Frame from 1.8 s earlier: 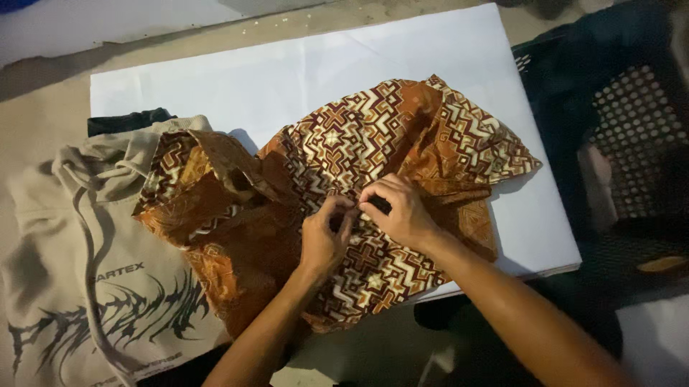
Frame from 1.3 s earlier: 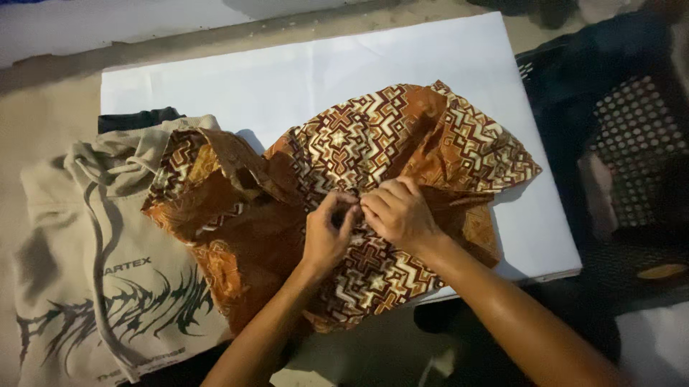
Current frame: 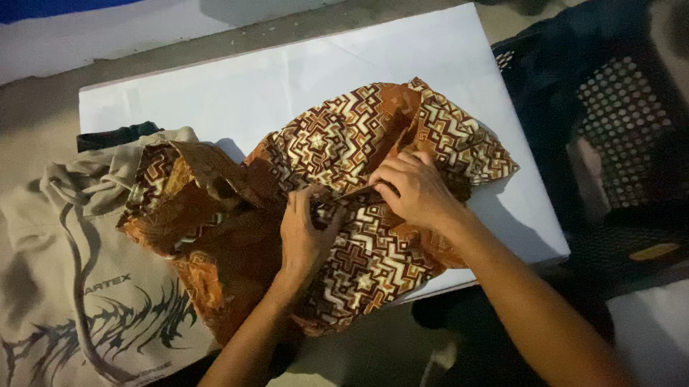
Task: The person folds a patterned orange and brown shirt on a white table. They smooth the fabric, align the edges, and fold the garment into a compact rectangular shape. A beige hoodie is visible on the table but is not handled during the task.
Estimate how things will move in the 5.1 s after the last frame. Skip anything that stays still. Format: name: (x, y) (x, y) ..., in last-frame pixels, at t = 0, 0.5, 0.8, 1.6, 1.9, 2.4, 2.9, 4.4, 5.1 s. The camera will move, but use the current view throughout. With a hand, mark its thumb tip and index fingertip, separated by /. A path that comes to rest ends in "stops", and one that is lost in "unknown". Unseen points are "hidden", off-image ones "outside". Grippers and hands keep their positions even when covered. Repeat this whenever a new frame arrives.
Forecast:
left hand: (338, 212)/(320, 192) (339, 229)/(353, 205) (341, 225)/(343, 208) (348, 223)/(345, 213) (349, 222)/(345, 210) (346, 224)/(347, 214) (352, 224)/(345, 213) (396, 188)/(398, 189) (382, 188)/(365, 187)
right hand: (377, 187)/(376, 183) (373, 192)/(375, 188) (369, 192)/(370, 188) (368, 195)/(364, 187) (378, 205)/(376, 193) (378, 185)/(388, 181) (391, 189)/(391, 188) (399, 179)/(399, 176) (395, 191)/(389, 181)

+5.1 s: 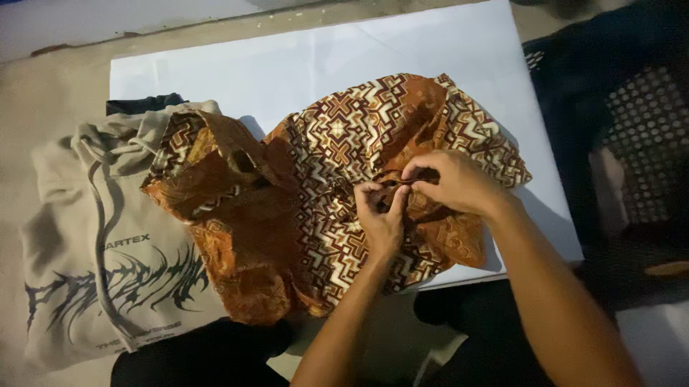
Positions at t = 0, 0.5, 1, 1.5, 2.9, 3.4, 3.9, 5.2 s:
orange and brown patterned shirt: (333, 191) (330, 193) (330, 194) (329, 193) (329, 197) (330, 197) (335, 198) (275, 192)
left hand: (401, 185)/(383, 183) (398, 188)/(394, 187) (395, 189)/(395, 191) (393, 189)/(388, 189) (391, 192)/(389, 191) (401, 195)/(396, 184) (237, 180)/(194, 146) (91, 192)/(77, 194)
right hand: (414, 188)/(408, 179) (408, 187)/(400, 178) (404, 188)/(400, 181) (401, 187)/(394, 184) (403, 195)/(402, 188) (408, 181)/(403, 173) (407, 200)/(405, 189) (458, 170)/(458, 160)

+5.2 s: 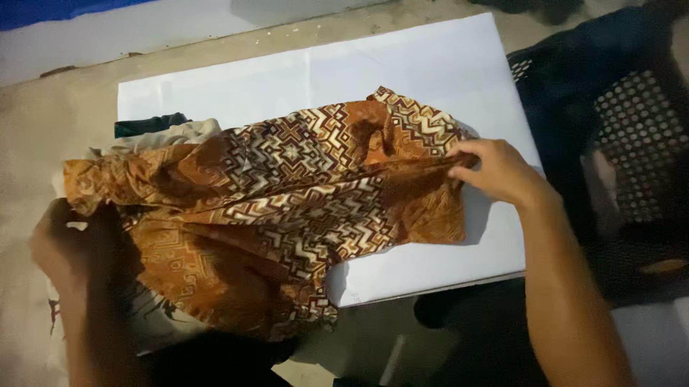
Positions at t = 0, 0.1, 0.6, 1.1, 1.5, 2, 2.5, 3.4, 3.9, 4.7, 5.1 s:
orange and brown patterned shirt: (274, 202) (274, 204) (266, 215) (272, 204) (271, 206) (265, 200) (267, 200) (265, 203) (267, 204) (259, 208) (260, 210)
left hand: (103, 207)/(90, 210) (104, 210)/(87, 217) (341, 231)/(341, 208) (407, 229)/(401, 214) (386, 213)/(383, 185) (363, 190)/(359, 174) (343, 172)/(333, 155) (356, 208)/(350, 170) (394, 165)/(392, 159) (377, 206)/(374, 192) (374, 231)/(369, 212)
right hand: (453, 174)/(453, 165) (455, 189)/(451, 176) (441, 174)/(436, 168) (444, 154)/(439, 154) (441, 149)/(442, 146) (427, 205)/(425, 190) (413, 197)/(439, 192) (442, 162)/(437, 160) (423, 187)/(422, 175) (400, 208)/(387, 186) (400, 224)/(394, 210)

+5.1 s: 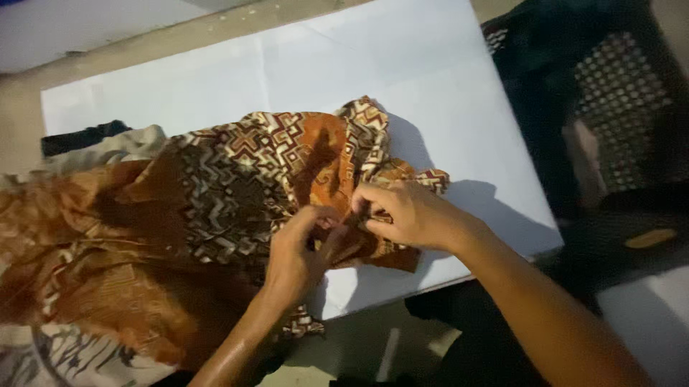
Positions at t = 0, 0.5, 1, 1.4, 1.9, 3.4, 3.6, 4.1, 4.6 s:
left hand: (342, 234)/(334, 215) (350, 236)/(344, 224) (355, 254)/(341, 229) (328, 215)/(329, 205) (324, 205)/(327, 200) (329, 207)/(334, 211) (329, 208)/(335, 210) (342, 215)/(338, 212) (339, 214)/(337, 202)
right hand: (368, 224)/(362, 210) (362, 229)/(357, 218) (357, 217)/(357, 208) (345, 215)/(345, 203) stops

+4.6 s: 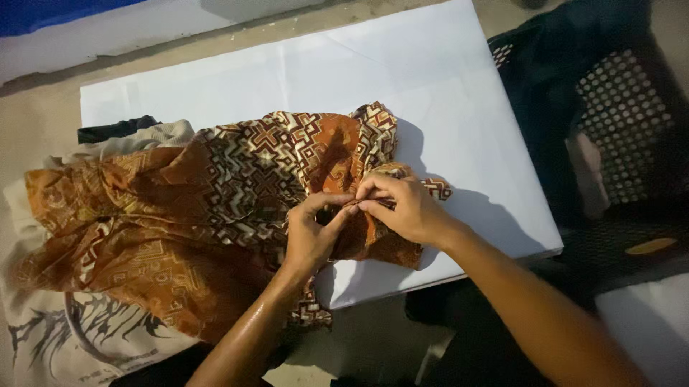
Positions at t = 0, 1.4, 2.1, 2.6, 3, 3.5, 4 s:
orange and brown patterned shirt: (240, 216) (241, 219) (241, 218) (243, 215) (244, 216) (248, 219) (281, 212)
left hand: (352, 209)/(350, 197) (353, 213)/(353, 204) (386, 247)/(384, 227) (378, 239)/(385, 213) (374, 239)/(379, 215) (385, 257)/(376, 254) (276, 185)/(278, 178)
right hand: (360, 206)/(361, 200) (379, 214)/(366, 190) (411, 233)/(408, 218) (419, 200)/(399, 151) (429, 213)/(429, 209) (431, 213)/(443, 186) (433, 196)/(440, 182)

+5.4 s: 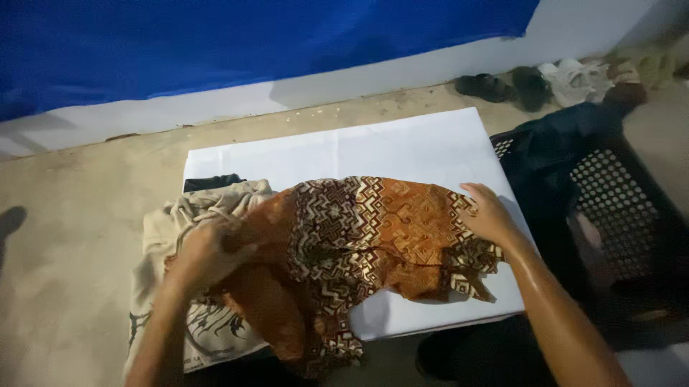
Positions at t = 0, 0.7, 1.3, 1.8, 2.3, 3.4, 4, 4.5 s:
orange and brown patterned shirt: (336, 249) (349, 251) (365, 250) (371, 240) (351, 194) (379, 127) (391, 204) (391, 196)
left hand: (253, 251)/(250, 229) (288, 283)/(228, 250) (288, 247)/(283, 222) (298, 211)/(301, 207) (233, 98)/(224, 98) (305, 166)/(304, 128) (307, 272)/(304, 266) (371, 303)/(385, 235)
right hand: (460, 213)/(463, 185) (337, 240)/(326, 231) (405, 218)/(412, 189) (428, 230)/(429, 194) (436, 200)/(447, 164) (451, 166)/(466, 168) (453, 311)/(468, 287) (417, 271)/(413, 250)

